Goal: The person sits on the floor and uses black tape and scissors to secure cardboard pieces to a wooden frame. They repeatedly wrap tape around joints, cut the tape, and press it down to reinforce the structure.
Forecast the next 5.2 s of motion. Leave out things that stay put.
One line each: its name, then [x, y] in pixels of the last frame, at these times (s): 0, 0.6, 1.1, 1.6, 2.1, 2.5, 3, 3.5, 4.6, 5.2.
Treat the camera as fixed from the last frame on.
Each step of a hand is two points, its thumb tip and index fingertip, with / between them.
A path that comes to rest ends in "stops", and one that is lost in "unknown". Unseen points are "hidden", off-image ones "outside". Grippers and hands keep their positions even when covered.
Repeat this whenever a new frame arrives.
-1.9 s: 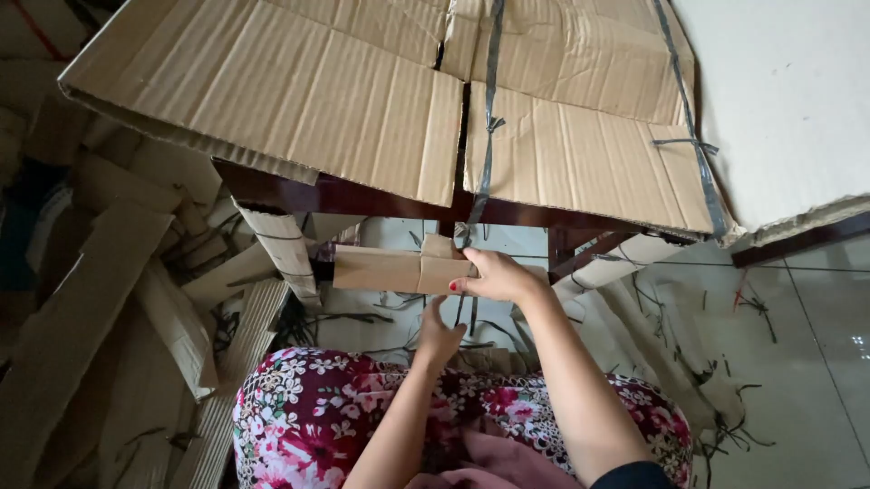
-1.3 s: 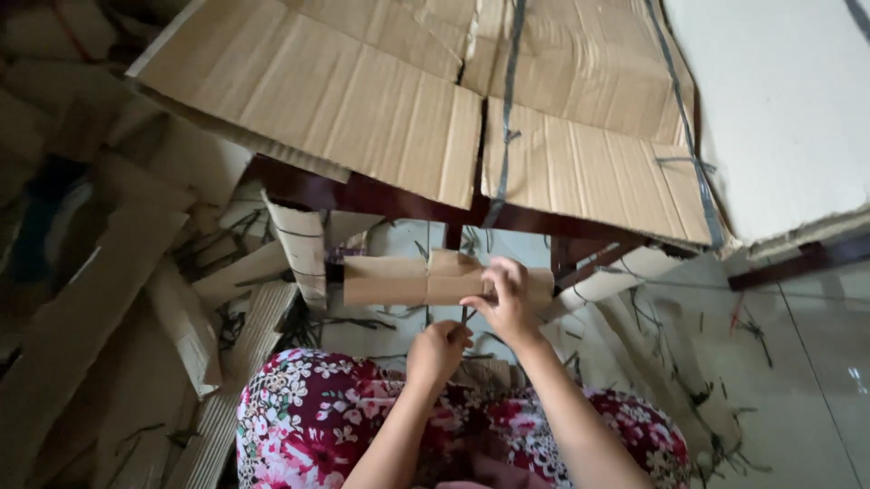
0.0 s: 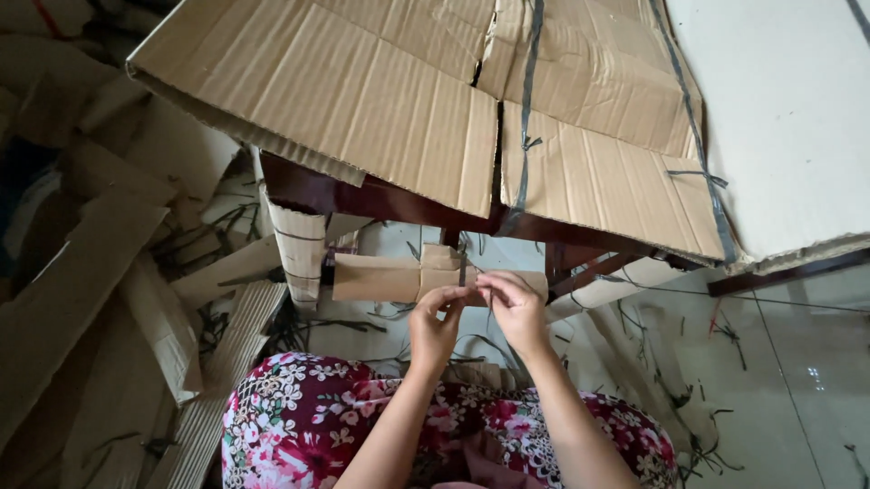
black plastic tying strip: [473, 288] [466, 292] [461, 288] [471, 300] [474, 292] [452, 301] [468, 311] [476, 301] [478, 276] [475, 273]
left hand: [463, 300]/[468, 289] [467, 296]/[467, 289] [465, 306]/[446, 278] [484, 316]/[473, 297] [459, 319]/[461, 314] [448, 321]/[457, 323] [452, 347]/[464, 354] [477, 305]/[478, 299] [477, 283]/[478, 281] [469, 290]/[470, 271]
right hand: [485, 289]/[480, 276] [462, 305]/[464, 306] [466, 291]/[465, 295] [479, 299]/[470, 303] [493, 281]/[488, 280] [458, 279]/[453, 282] [468, 254]/[466, 256] [466, 249]/[465, 251] [479, 269]/[479, 270] [484, 281]/[478, 276]

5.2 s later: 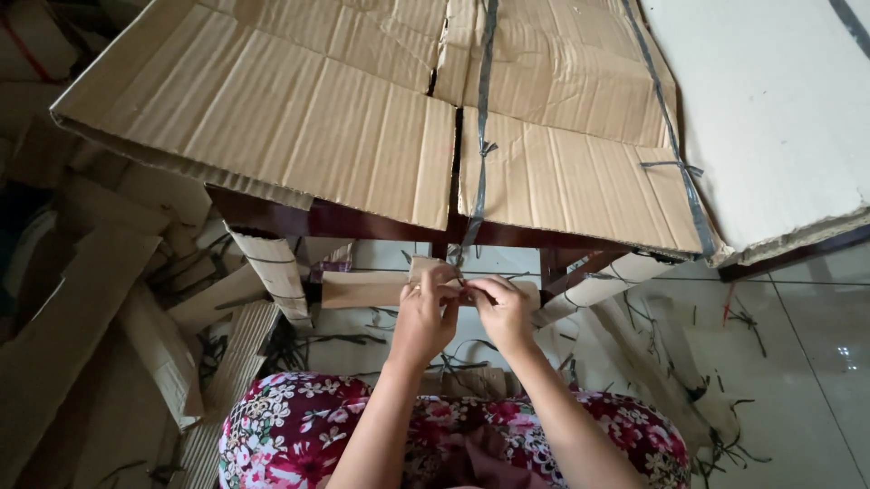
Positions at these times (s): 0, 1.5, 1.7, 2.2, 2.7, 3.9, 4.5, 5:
black-handled scissors: hidden hidden hidden hidden hidden [515, 376] [511, 412] [490, 379]
black plastic tying strip: [461, 278] [460, 302] [464, 325] [462, 319] [462, 319] [462, 319] [457, 300] [456, 297]
left hand: [454, 297]/[452, 278] [460, 327]/[455, 327] [467, 334]/[460, 335] [507, 461]/[511, 433] [496, 428]/[479, 429] [458, 326]/[465, 287] [445, 301]/[447, 300] [443, 307]/[442, 313]
right hand: [471, 285]/[463, 281] [468, 266]/[464, 264] [471, 314]/[466, 315] [518, 361]/[517, 353] [499, 358]/[503, 352] [503, 390]/[508, 378] [505, 419]/[496, 392] [509, 397]/[484, 379]

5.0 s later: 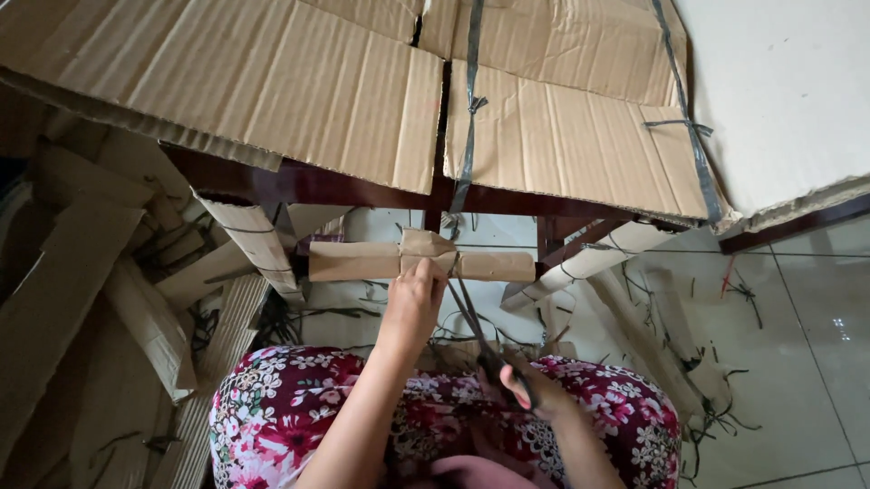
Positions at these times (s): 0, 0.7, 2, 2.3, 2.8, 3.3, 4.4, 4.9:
black-handled scissors: [487, 350] [482, 336] [460, 369] hidden hidden hidden hidden hidden
black plastic tying strip: [453, 269] [444, 274] hidden [441, 320] [514, 333] [503, 331] [502, 305] [535, 351]
left hand: [439, 279]/[438, 285] [436, 292]/[438, 290] [458, 414]/[455, 423] [455, 381]/[450, 390] [500, 333]/[502, 329] [503, 324]/[506, 324] [477, 299]/[483, 305] [469, 371]/[476, 367]
right hand: [505, 368]/[482, 351] [492, 351]/[486, 374] [471, 349]/[468, 351] [445, 323]/[449, 326] [506, 340]/[504, 340] [499, 339]/[499, 336] [527, 323]/[521, 321] [577, 312]/[572, 314]

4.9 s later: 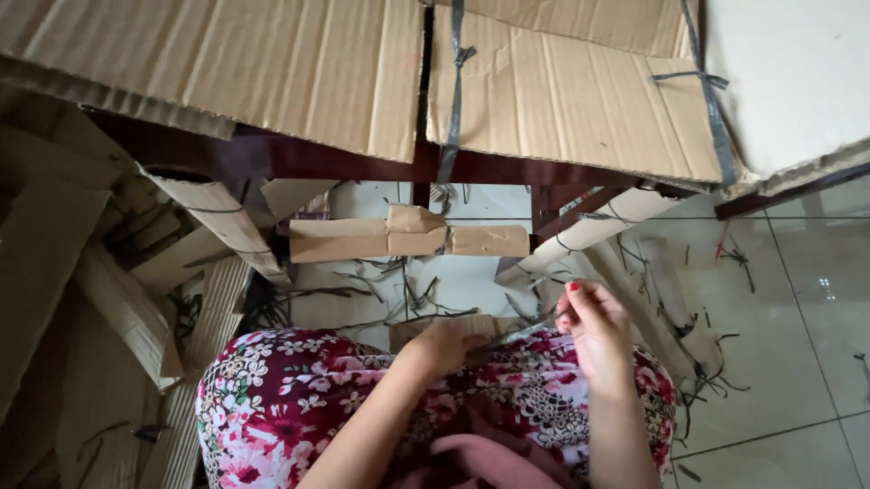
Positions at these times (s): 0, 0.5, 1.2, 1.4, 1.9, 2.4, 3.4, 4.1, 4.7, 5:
black plastic tying strip: [530, 326] [547, 306] [484, 284] [488, 283] [480, 263] [486, 267] [513, 276] [514, 282] [519, 278] [511, 266]
left hand: [463, 349]/[471, 345] [412, 367]/[398, 367] [484, 291]/[475, 268] [490, 291]/[491, 287] [479, 308]/[459, 276] [492, 267]/[486, 246] [500, 297]/[506, 297] [508, 278]/[507, 290] [507, 300]/[515, 305] [507, 271]/[506, 275]
right hand: [574, 288]/[569, 290] [604, 279]/[608, 274] [483, 244]/[491, 234] [488, 267]/[493, 231] [496, 266]/[479, 230] [512, 262]/[477, 236] [520, 299]/[515, 298] [519, 355]/[506, 337] [531, 286]/[523, 280] [523, 292]/[514, 293]

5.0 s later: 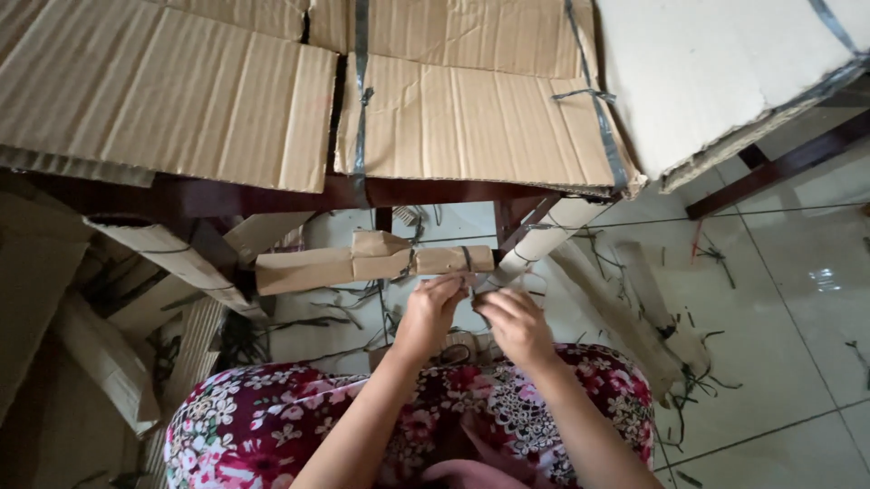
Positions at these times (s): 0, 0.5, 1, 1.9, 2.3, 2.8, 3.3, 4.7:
black plastic tying strip: [472, 283] [469, 273] [463, 285] [460, 285] [462, 286] [459, 272] [463, 277] [457, 266]
left hand: [466, 287]/[465, 292] [468, 290]/[456, 243] [451, 299]/[441, 252] [460, 337]/[456, 330] [466, 324]/[467, 320] [453, 261]/[444, 252] [447, 250]/[447, 252] [451, 260]/[448, 262]
right hand: [489, 307]/[479, 309] [480, 277]/[471, 276] [477, 297]/[473, 306] [458, 241]/[453, 243] [463, 250]/[447, 225] [459, 279]/[452, 275] [471, 279]/[466, 289] [464, 274]/[462, 265]

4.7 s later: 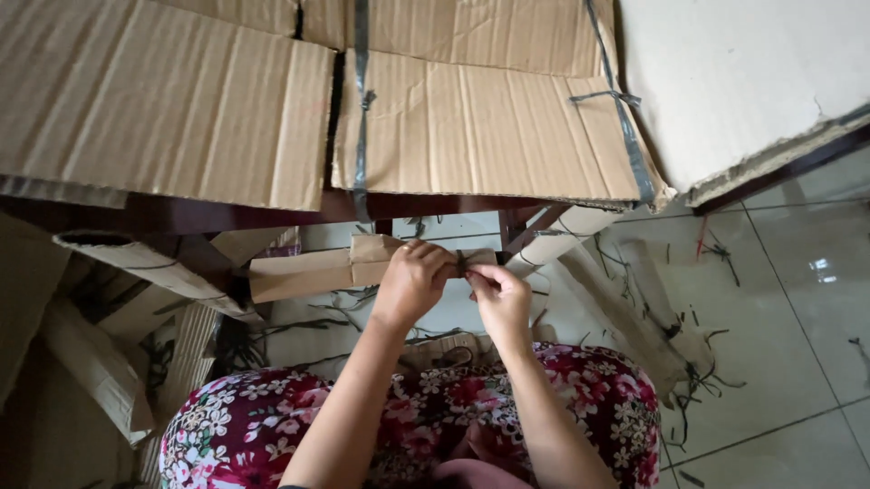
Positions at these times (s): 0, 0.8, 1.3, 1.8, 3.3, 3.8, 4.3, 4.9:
black-handled scissors: [454, 357] [454, 357] [454, 357] hidden [494, 322] [497, 319] [469, 362] [437, 387]
black plastic tying strip: [462, 269] [473, 290] [478, 290] [478, 290] [451, 289] [455, 294] [440, 319] [425, 343]
left hand: [456, 262]/[453, 265] [462, 327]/[455, 284] [474, 476]/[468, 484] [454, 356]/[444, 362] [446, 293]/[454, 293] [446, 294]/[454, 289] [445, 385]/[438, 380] [446, 404]/[443, 409]
right hand: [469, 277]/[468, 268] [479, 316]/[475, 312] [456, 360]/[450, 358] [462, 355]/[464, 364] [531, 332]/[511, 352] [536, 328]/[515, 352] [488, 380]/[479, 364] [429, 364]/[435, 355]

